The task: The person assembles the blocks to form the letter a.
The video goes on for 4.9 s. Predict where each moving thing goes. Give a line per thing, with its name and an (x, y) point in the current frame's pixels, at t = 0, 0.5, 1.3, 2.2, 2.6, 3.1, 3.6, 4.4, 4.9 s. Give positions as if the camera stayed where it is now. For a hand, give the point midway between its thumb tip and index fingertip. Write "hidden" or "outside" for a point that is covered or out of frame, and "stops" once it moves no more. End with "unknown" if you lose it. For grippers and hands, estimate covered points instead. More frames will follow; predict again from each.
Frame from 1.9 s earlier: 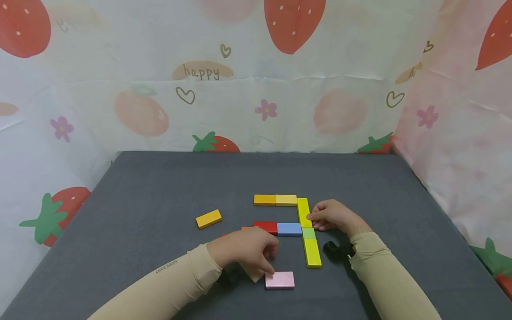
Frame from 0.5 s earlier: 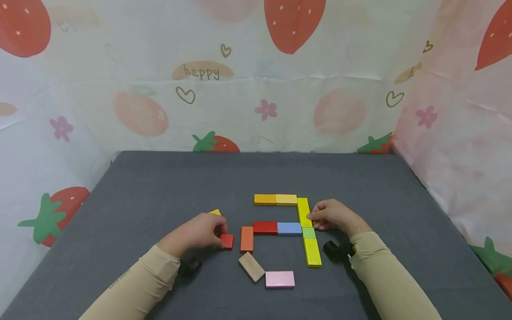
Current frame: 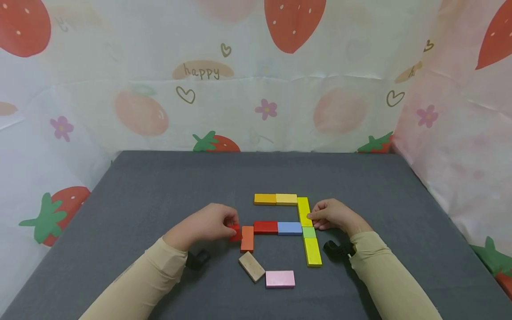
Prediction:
small red square block: (234, 233) (270, 238) (304, 265) (309, 278) stops
left hand: (234, 227) (262, 232) (295, 254) (300, 266) (299, 271) (298, 269) (284, 272) (290, 273) (271, 258)

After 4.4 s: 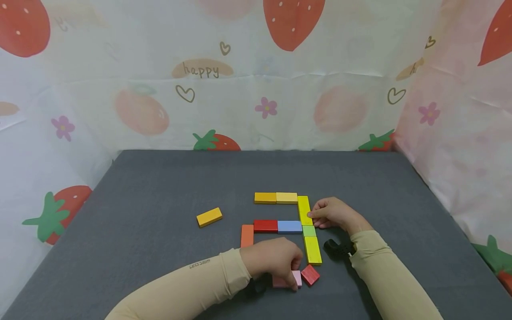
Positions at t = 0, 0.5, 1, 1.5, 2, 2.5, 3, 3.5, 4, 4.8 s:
left hand: (290, 272) (271, 257) (251, 260) (253, 261) (257, 264) (253, 249) (244, 232) (244, 236) (224, 214) (213, 215)

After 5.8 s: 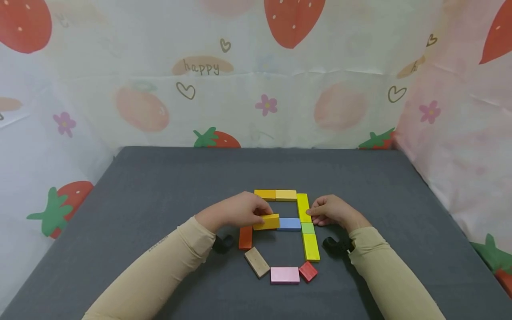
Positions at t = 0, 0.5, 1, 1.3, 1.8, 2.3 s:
golden yellow long block: (266, 222) (309, 242) (328, 265) (329, 270) (331, 273) (332, 274)
left hand: (264, 217) (304, 235) (321, 253) (322, 256) stops

